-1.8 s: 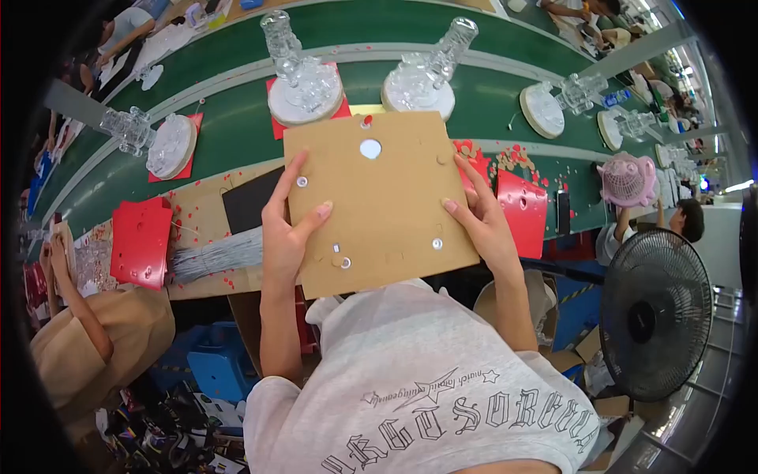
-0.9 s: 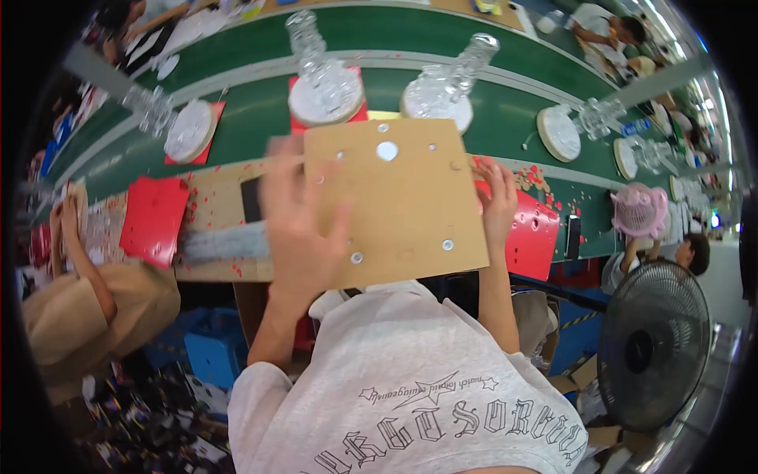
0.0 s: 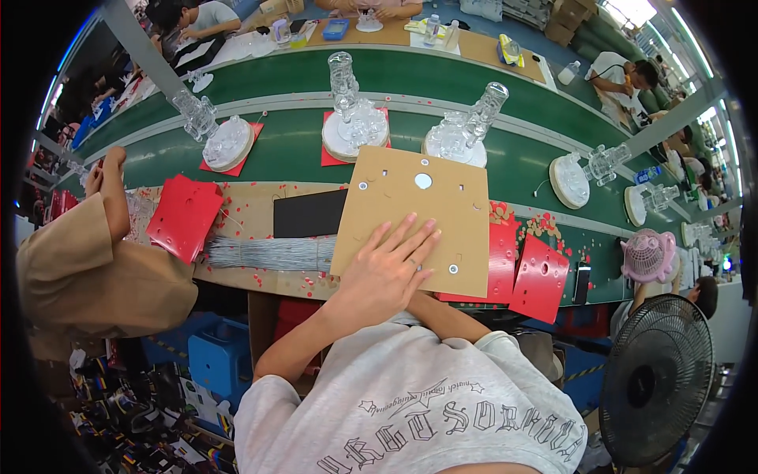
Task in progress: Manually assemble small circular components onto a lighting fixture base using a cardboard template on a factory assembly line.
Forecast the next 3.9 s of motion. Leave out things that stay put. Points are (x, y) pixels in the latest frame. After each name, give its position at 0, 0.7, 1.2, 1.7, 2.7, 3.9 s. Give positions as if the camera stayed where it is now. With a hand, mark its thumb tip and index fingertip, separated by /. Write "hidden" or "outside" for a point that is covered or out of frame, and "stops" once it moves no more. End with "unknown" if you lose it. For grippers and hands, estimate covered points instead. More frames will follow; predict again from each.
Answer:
red-and-brown punched cardboard sheet: (415, 220) (417, 224) (421, 223) (425, 222) (435, 224) (448, 230)
left hand: (429, 276)/(441, 234) (442, 291)/(451, 253) (437, 298)/(449, 248) (447, 300)/(456, 259) (456, 300)/(473, 264) (475, 272)/(476, 249)
right hand: (388, 252)/(389, 244) (445, 287)/(445, 282) (562, 256)/(544, 228) (494, 278)/(476, 257) (503, 279)/(492, 260) (509, 281)/(508, 269)

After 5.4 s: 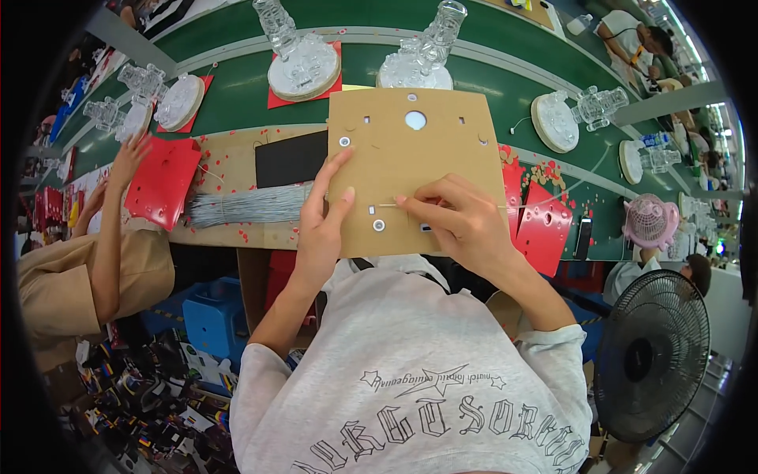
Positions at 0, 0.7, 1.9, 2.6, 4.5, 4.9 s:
red-and-brown punched cardboard sheet: (412, 169) (413, 170) (391, 172) (397, 167) (401, 205) (403, 208)
thin silver wire tie: (521, 206) (524, 215) (514, 213) (507, 204) (503, 254) (505, 256)
left hand: (363, 196)/(343, 148) (365, 219)/(338, 147) (340, 222)/(322, 148) (350, 215)/(341, 162) (422, 225)/(444, 163) (424, 226)/(446, 176)
right hand: (430, 215)/(401, 199) (429, 233)/(387, 209) (399, 237)/(367, 214) (396, 230)/(377, 209) (490, 191)/(468, 174) (488, 198)/(469, 176)

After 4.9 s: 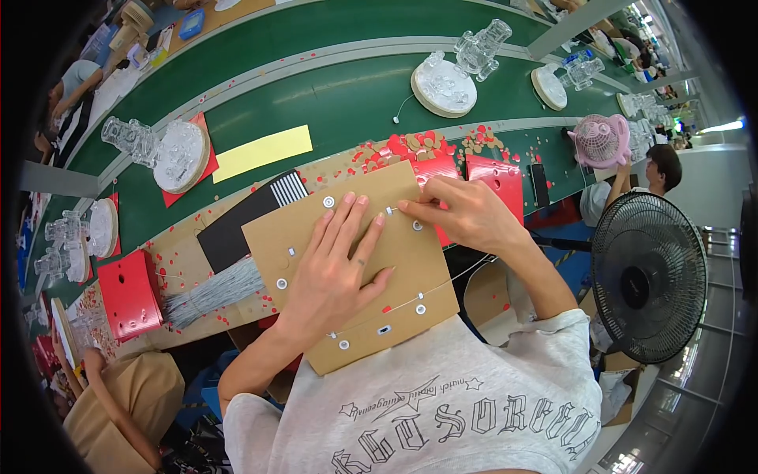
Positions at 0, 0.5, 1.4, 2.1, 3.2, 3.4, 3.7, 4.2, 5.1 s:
red-and-brown punched cardboard sheet: (353, 265) (360, 265) (374, 257) (395, 255) (410, 245) (414, 241) (417, 240) (419, 236) (413, 216)
thin silver wire tie: (469, 267) (474, 264) (495, 211) (481, 210) (500, 256) (504, 256) (505, 255) (486, 211) (464, 201)
left hand: (381, 270)/(381, 217) (381, 267)/(389, 217) (387, 215)/(386, 206) (337, 232)/(291, 173) (348, 229)/(329, 176) (352, 225)/(331, 171) (356, 226)/(333, 170) (363, 216)/(340, 162) (342, 203)/(341, 210)
right hand: (431, 215)/(403, 204) (436, 214)/(413, 198) (422, 241)/(416, 231) (382, 220)/(353, 210) (409, 225)/(373, 209) (405, 223)/(377, 212) (413, 220)/(391, 206) (399, 221)/(383, 208) (455, 243)/(468, 206)

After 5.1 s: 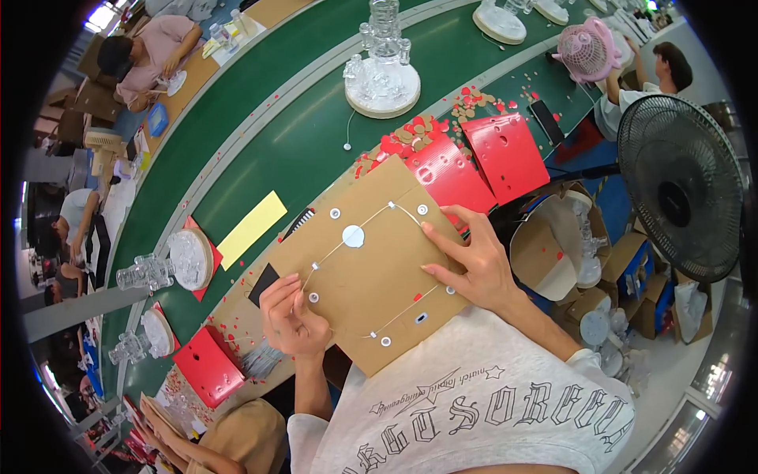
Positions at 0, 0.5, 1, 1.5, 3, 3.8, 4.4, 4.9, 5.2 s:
red-and-brown punched cardboard sheet: (370, 265) (376, 255) (351, 262) (381, 283) (381, 293) (389, 287) (386, 284) (392, 277) (392, 274)
thin silver wire tie: (420, 225) (426, 227) (382, 284) (416, 309) (422, 319) (430, 310) (423, 314) (429, 309) (433, 305)
left hand: (297, 284)/(299, 291) (296, 290)/(296, 290) (307, 280)/(253, 263) (322, 245)/(313, 239) (344, 255)/(343, 251) (372, 254)/(354, 239) (343, 259)/(359, 232) (357, 263)/(363, 235) (361, 267)/(359, 243)
right hand: (434, 265)/(428, 226) (443, 266)/(439, 231) (319, 242)/(300, 205) (378, 200)/(365, 164) (370, 233)/(365, 228) (363, 228)/(361, 227) (370, 240)/(368, 230) (368, 222)/(373, 199) (391, 140)/(394, 135)

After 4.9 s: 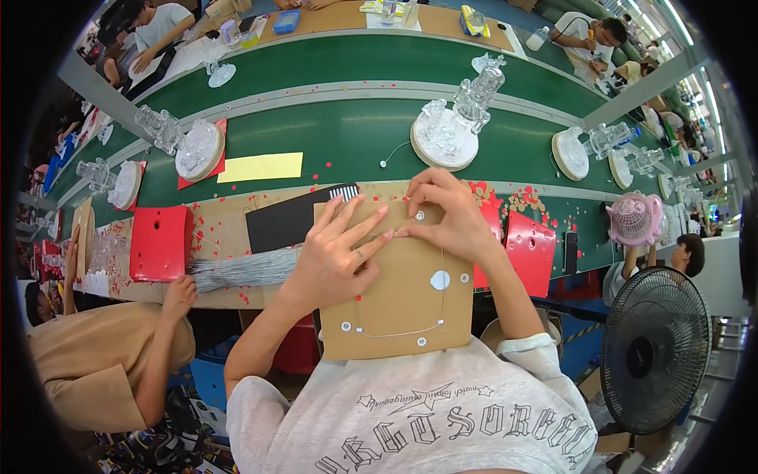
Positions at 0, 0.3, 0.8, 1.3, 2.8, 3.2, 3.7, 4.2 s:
red-and-brown punched cardboard sheet: (396, 281) (396, 280) (364, 191) (351, 145) (344, 147) stops
clear figurine lamp with round white base: hidden hidden hidden (370, 116) (339, 123) stops
clear figurine lamp with round white base: (452, 122) (452, 122) (452, 122) (452, 122) (543, 93) (351, 249) (389, 231) (419, 216)
thin silver wire tie: (400, 334) (405, 333) (411, 181) hidden hidden hidden hidden hidden
left hand: (363, 253)/(389, 233) (364, 259)/(379, 237) (223, 264)/(229, 259) (274, 329)/(278, 323) (391, 164)/(385, 152) (274, 243)/(298, 224) (339, 239)/(306, 204) (349, 222)/(335, 229)
right hand: (400, 226)/(419, 210) (457, 179)/(460, 178) (379, 200)/(376, 179) (357, 117)/(355, 109) (628, 81)/(655, 30) (448, 271)/(444, 234) (462, 226)/(477, 203) (410, 283)/(413, 237)

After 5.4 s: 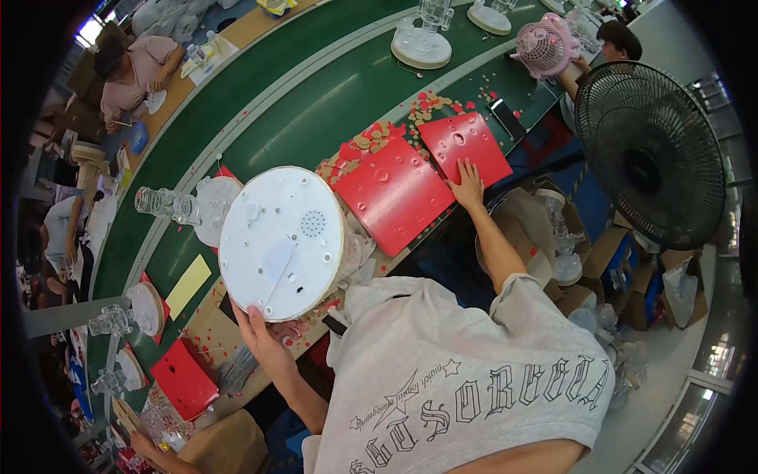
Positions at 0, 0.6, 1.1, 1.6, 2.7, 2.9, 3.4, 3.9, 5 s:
red-and-brown punched cardboard sheet: (464, 150) (480, 21) (295, 246) (302, 240) (299, 246) (303, 246) (293, 234) (299, 234) (279, 249)
left hand: (249, 305)/(236, 289) (274, 303)/(250, 287) (278, 319)/(287, 302) (275, 312)/(262, 283) (269, 258)/(252, 240) (280, 256)/(253, 227) (324, 301)/(282, 250) (333, 291)/(295, 245) (333, 234)/(314, 222)
right hand: (443, 182)/(462, 159) (521, 107)/(509, 93) (372, 208)/(360, 170) (382, 205)/(367, 170) (334, 186)/(327, 148) (341, 207)/(322, 168) (400, 231)/(367, 203) (389, 233)/(365, 213) (333, 299)/(331, 295)

